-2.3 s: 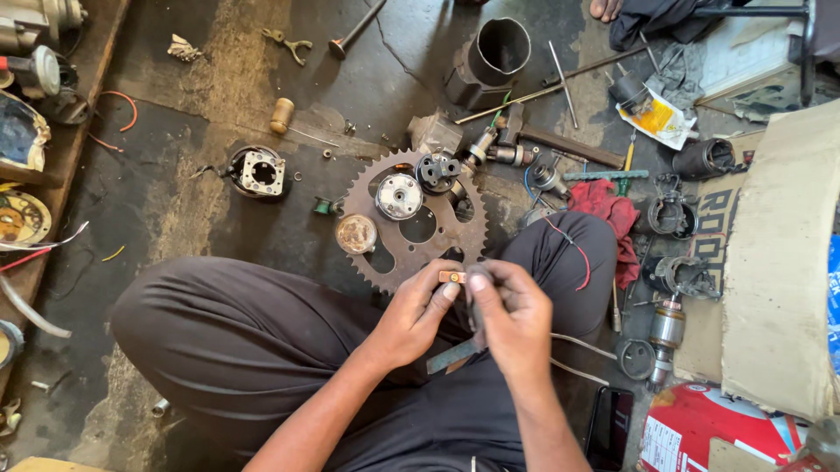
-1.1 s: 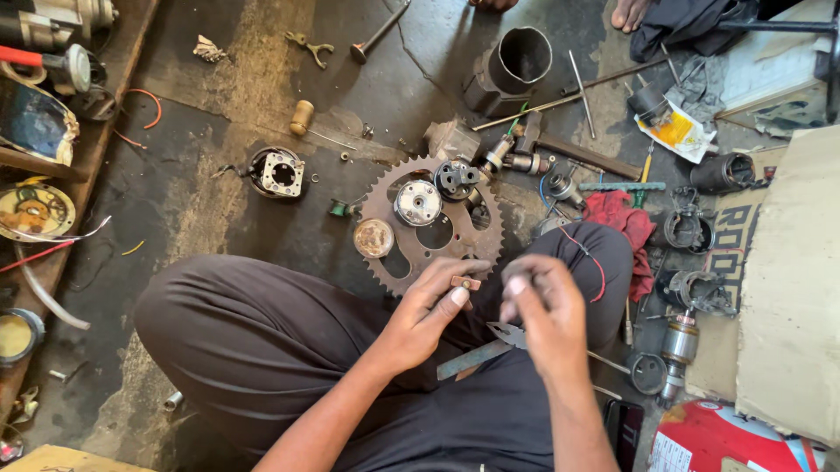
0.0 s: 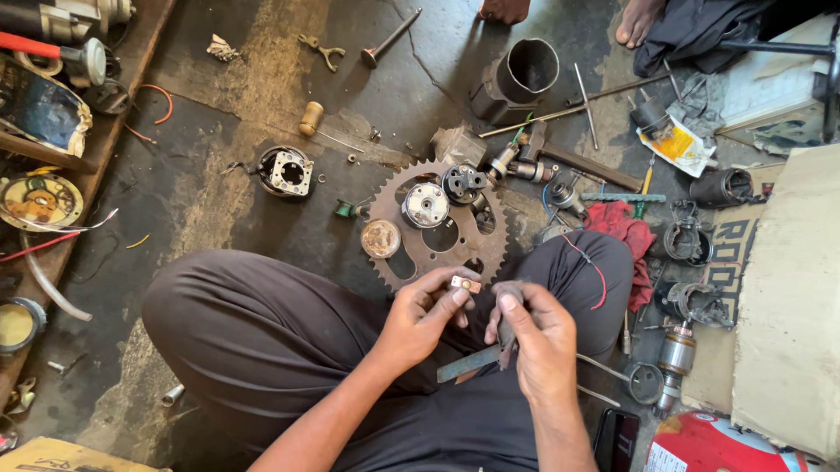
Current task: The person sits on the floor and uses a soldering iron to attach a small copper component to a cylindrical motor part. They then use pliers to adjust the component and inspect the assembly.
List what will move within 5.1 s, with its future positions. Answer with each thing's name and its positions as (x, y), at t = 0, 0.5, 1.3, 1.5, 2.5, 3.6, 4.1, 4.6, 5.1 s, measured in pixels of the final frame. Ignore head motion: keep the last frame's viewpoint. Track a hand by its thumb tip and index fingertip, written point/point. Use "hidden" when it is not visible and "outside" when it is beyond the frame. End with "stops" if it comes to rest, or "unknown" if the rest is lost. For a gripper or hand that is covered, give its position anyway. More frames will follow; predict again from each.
small copper contact piece: (465, 285) (469, 284) (465, 275) (462, 271) (452, 259) (448, 254) (456, 261) stops
gray-brown piece of sandpaper: (505, 325) (480, 304) (485, 299) (481, 294) (468, 272) (489, 292) (472, 265) stops
left hand: (464, 293)/(475, 278) (467, 293)/(473, 271) (464, 283)/(469, 269) (460, 277)/(465, 265) (454, 264)/(456, 252) (449, 264)/(458, 248) (457, 269)/(459, 250) stops
right hand: (504, 299)/(496, 293) (485, 289)/(477, 286) (492, 282)/(491, 279) (486, 278)/(486, 273) (470, 257)/(478, 255) (497, 266)/(497, 260) (470, 258)/(471, 252) stops

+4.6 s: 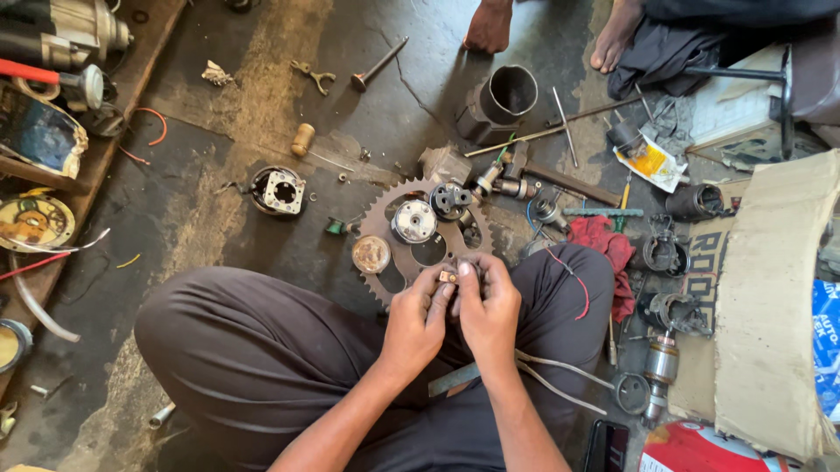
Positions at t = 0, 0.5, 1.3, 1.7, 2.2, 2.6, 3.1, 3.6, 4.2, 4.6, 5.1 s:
blue-gray hacksaw blade piece: (457, 378) (457, 378) (457, 378) (457, 378) (457, 378) (457, 378) (457, 378) (457, 378) (457, 378) (463, 348) (472, 312)
right hand: (463, 271)/(461, 266) (460, 275)/(464, 268) (463, 272)/(463, 265) (462, 274)/(464, 264) (464, 270)/(465, 263) (462, 259)/(462, 250) (462, 273)/(462, 265) (468, 260)/(468, 251) (472, 383)/(468, 366) (480, 390)/(481, 375) (467, 308)/(495, 256)

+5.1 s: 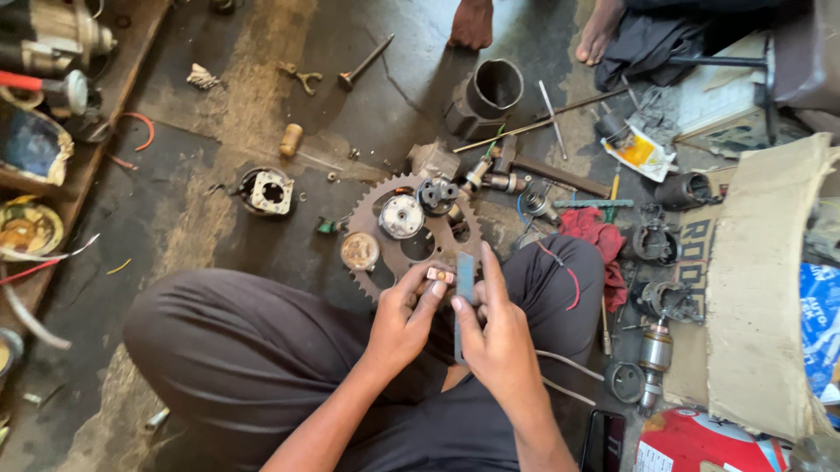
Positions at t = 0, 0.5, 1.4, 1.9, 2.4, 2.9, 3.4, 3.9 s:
blue-gray hacksaw blade piece: (463, 305) (454, 280) stops
right hand: (459, 303)/(486, 250) (453, 293)/(464, 264) (452, 297)/(465, 269) (448, 293)/(460, 267) (453, 296)/(466, 268) (457, 289)/(468, 260) (451, 305)/(461, 269) (451, 302)/(462, 269)

